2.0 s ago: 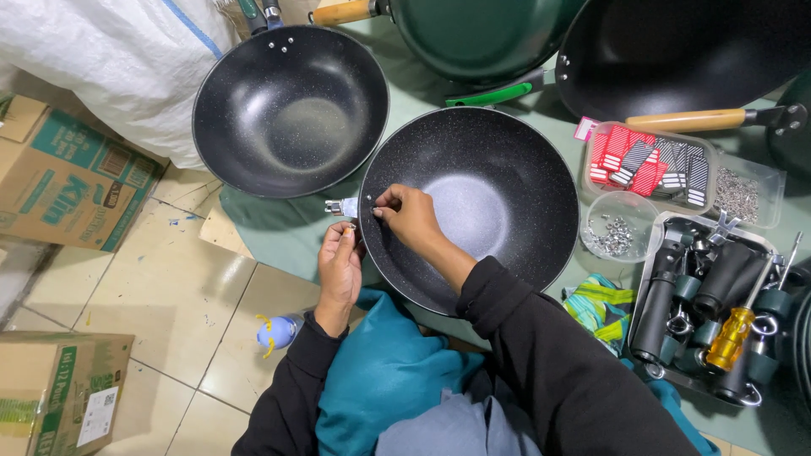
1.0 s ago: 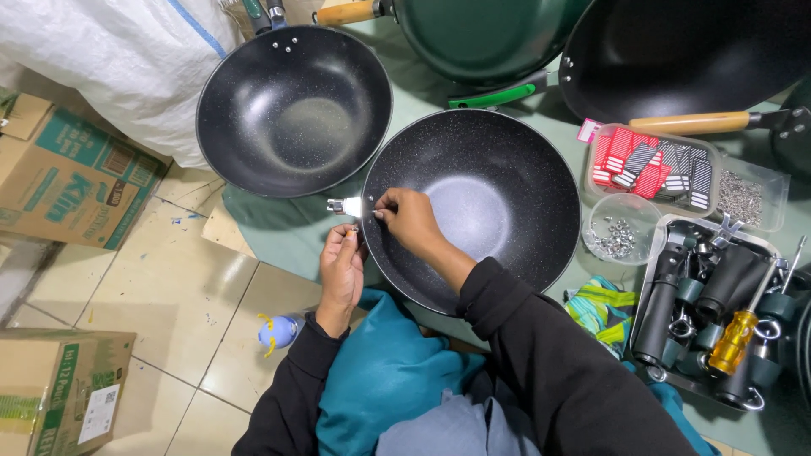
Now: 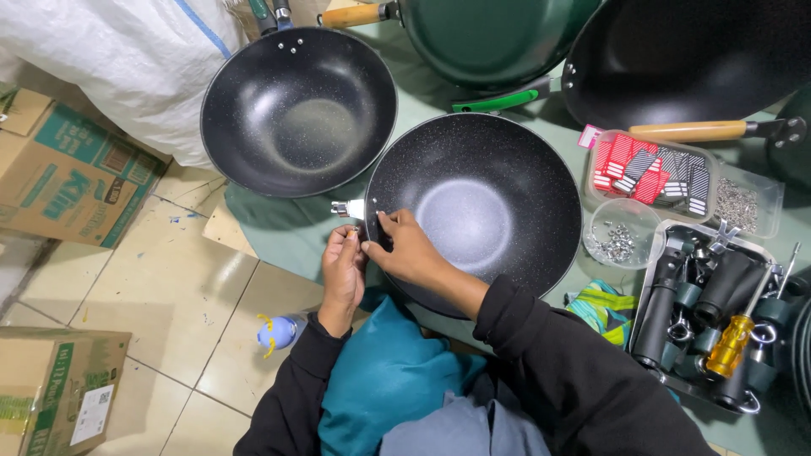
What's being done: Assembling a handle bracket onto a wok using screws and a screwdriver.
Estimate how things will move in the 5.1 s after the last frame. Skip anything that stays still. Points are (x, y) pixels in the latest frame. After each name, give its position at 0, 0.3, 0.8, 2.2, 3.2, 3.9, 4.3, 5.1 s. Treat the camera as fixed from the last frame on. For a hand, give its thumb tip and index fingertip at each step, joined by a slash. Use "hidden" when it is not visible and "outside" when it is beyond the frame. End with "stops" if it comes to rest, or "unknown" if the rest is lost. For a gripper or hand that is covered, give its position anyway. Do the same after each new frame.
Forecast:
green wok with black speckled interior: (474, 215) (473, 217) (474, 215) (472, 213) (468, 218) (586, 192) (617, 204) (587, 236)
silver metal handle bracket: (350, 209) (350, 209) (350, 209) (348, 209) (345, 207) (684, 80) (776, 127) (721, 221)
left hand: (350, 236)/(351, 234) (351, 231)/(352, 229) (373, 218)/(367, 212) (378, 220)/(369, 213) (368, 213)/(367, 213) (642, 88)/(632, 88) (739, 106)/(717, 113) (693, 218)/(688, 209)
right hand: (369, 244)/(382, 213) (367, 258)/(382, 214) (369, 258)/(381, 214) (370, 257)/(381, 215) (390, 271)/(383, 214) (596, 188)/(600, 151) (676, 206)/(680, 173) (676, 256)/(675, 238)

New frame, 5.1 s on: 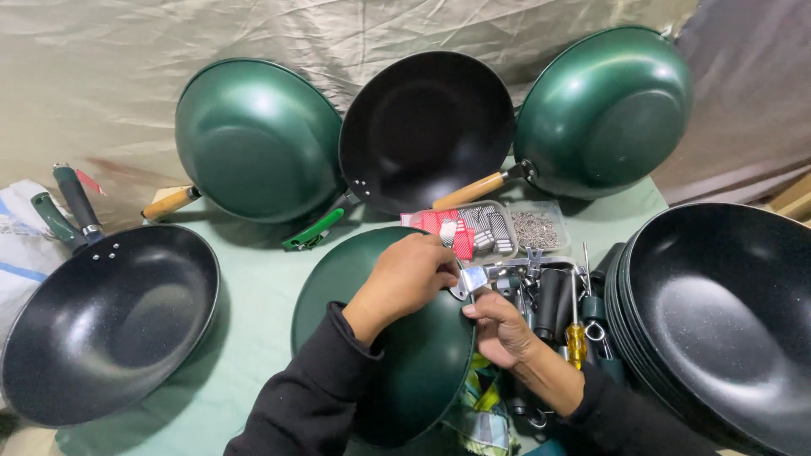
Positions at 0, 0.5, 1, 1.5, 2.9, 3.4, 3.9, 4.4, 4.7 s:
right hand: (464, 319)/(459, 302) (456, 302)/(468, 308) stops

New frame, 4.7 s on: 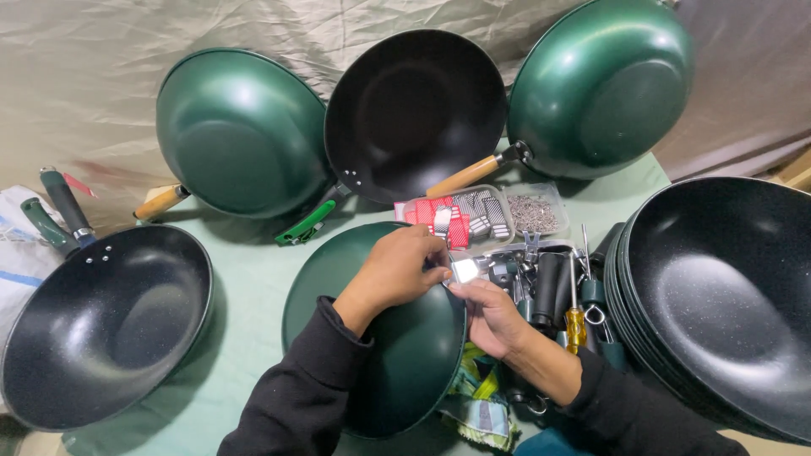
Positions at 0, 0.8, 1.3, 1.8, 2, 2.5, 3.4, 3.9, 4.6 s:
left hand: (446, 274)/(441, 269) (446, 277)/(442, 271) (446, 274)/(445, 261) (445, 272)/(448, 259) (443, 274)/(449, 259) (442, 267)/(452, 254) (439, 263)/(446, 242) (437, 261)/(452, 245) (440, 277)/(457, 257)

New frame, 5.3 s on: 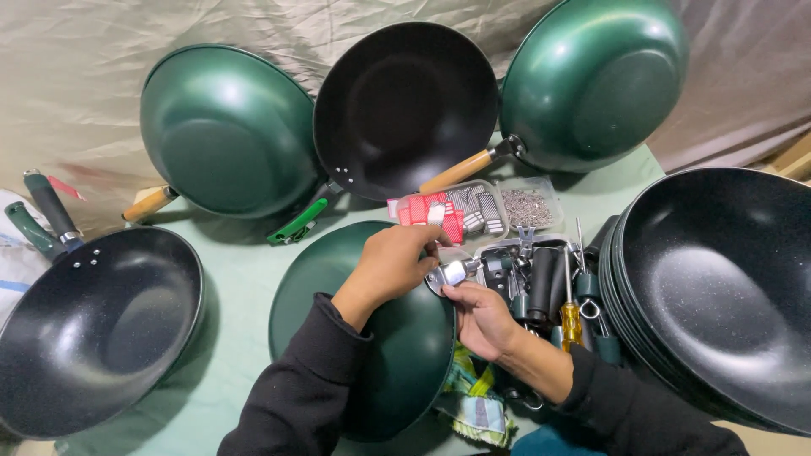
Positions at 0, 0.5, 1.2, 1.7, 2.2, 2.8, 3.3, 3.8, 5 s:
green wok with black speckled interior: (364, 331) (362, 330) (362, 332) (362, 331) (362, 332) (362, 337) (348, 340) (270, 352) (297, 348)
silver metal handle bracket: (454, 272) (452, 272) (452, 272) (453, 270) (453, 273) (453, 279) (431, 272) (284, 287) (162, 395)
left hand: (432, 262)/(445, 246) (432, 263)/(442, 245) (434, 278)/(444, 256) (432, 273)/(442, 253) (431, 277)/(445, 258) (429, 278)/(443, 260) (392, 285)/(404, 283) (236, 336)/(271, 317) (192, 417)/(202, 392)
right hand: (448, 290)/(448, 293) (446, 290)/(445, 294) (448, 290)/(449, 293) (446, 288)/(450, 294) (449, 289)/(442, 291) (450, 299)/(454, 300) (417, 320)/(408, 283) (309, 395)/(297, 343) (212, 452)/(199, 390)

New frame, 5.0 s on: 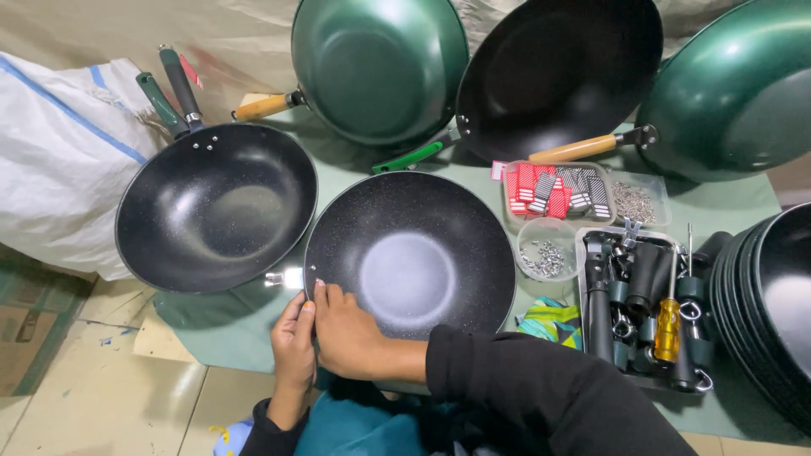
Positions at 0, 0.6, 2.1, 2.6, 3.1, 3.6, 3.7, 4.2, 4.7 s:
green wok with black speckled interior: (409, 269) (411, 274) (394, 277) (395, 277) (398, 277) (402, 274) (402, 275) (406, 273) (412, 279)
left hand: (310, 304)/(315, 286) (308, 307)/(306, 293) (306, 297)/(305, 303) (308, 296)/(306, 302) (311, 296)/(310, 302) (312, 296)/(312, 301) (311, 295)/(312, 301) (306, 298)/(312, 301) (301, 300)/(298, 293)
right hand: (324, 339)/(319, 282) (326, 327)/(329, 298) (540, 246)/(539, 244) (538, 247)/(530, 244) (557, 242)/(549, 239) (546, 240)/(544, 234) (548, 237)/(545, 240) (557, 230)/(552, 229) (360, 265)/(356, 263)

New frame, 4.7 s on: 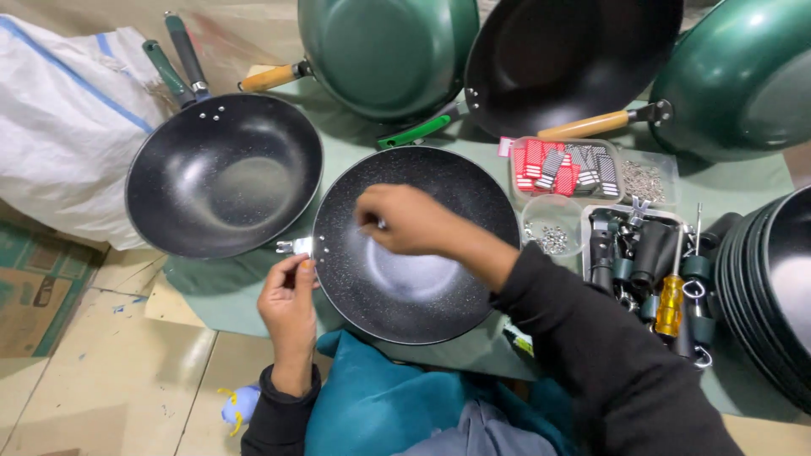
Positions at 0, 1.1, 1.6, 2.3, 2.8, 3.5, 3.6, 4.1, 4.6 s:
small silver screw: (380, 224) (325, 254) (324, 259) (324, 260) (322, 261) (321, 261) (320, 261) (321, 261) hidden
right hand: (366, 228)/(362, 226) (324, 252)/(322, 250) (325, 261)/(323, 256) (326, 261)/(323, 257) (324, 262)/(324, 259) (322, 262)/(326, 262) (322, 263)/(326, 262) (332, 262)/(327, 258) (319, 309)/(322, 257)

